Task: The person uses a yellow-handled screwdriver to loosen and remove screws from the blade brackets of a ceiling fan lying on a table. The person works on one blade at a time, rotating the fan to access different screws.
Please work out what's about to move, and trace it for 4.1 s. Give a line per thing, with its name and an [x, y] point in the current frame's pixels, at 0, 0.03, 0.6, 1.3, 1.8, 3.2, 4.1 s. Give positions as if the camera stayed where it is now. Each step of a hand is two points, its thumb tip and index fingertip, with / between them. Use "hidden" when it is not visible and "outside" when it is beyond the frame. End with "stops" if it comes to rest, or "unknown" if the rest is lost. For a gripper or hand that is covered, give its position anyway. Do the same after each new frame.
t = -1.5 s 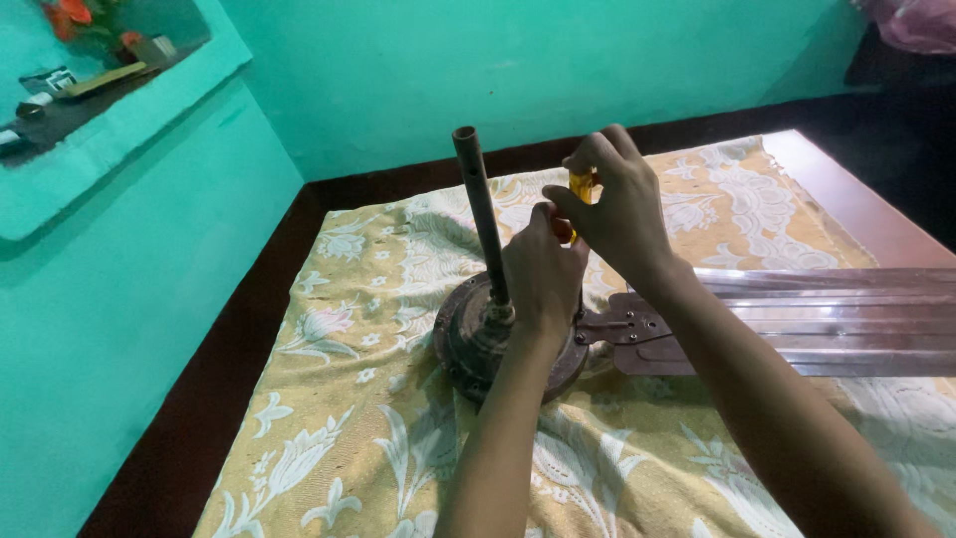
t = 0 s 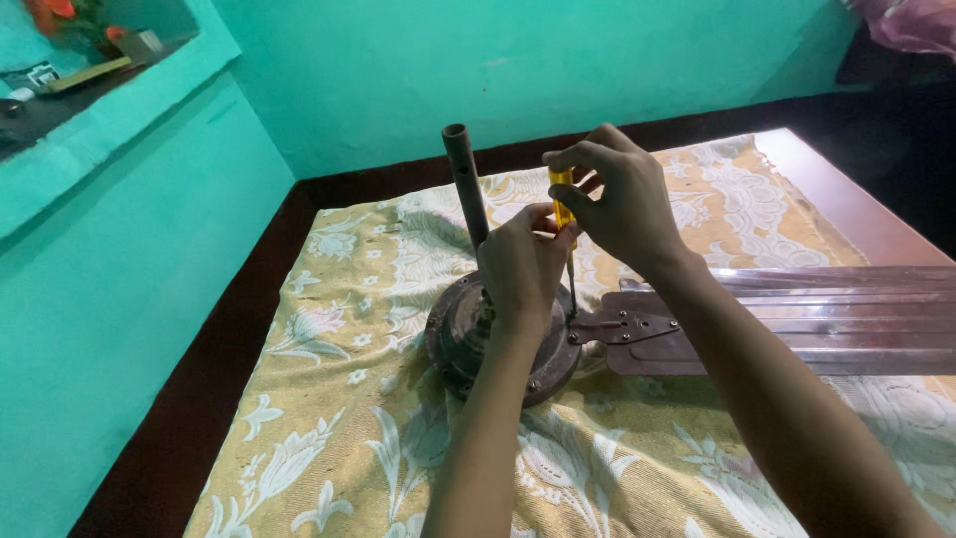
yellow-handled screwdriver: [566, 230] [565, 230] [560, 229] [565, 230] [574, 230] [586, 233] [568, 233]
left hand: [572, 229]/[555, 221] [573, 230]/[556, 221] [576, 226]/[557, 206] [554, 204]/[549, 196] [579, 218]/[564, 207] [601, 234]/[579, 218] [580, 223]/[566, 223]
right hand: [550, 193]/[547, 160] [553, 192]/[546, 161] [551, 179]/[546, 154] [542, 206]/[540, 164] [558, 196]/[564, 168] [575, 187]/[556, 166] [539, 200]/[552, 158]

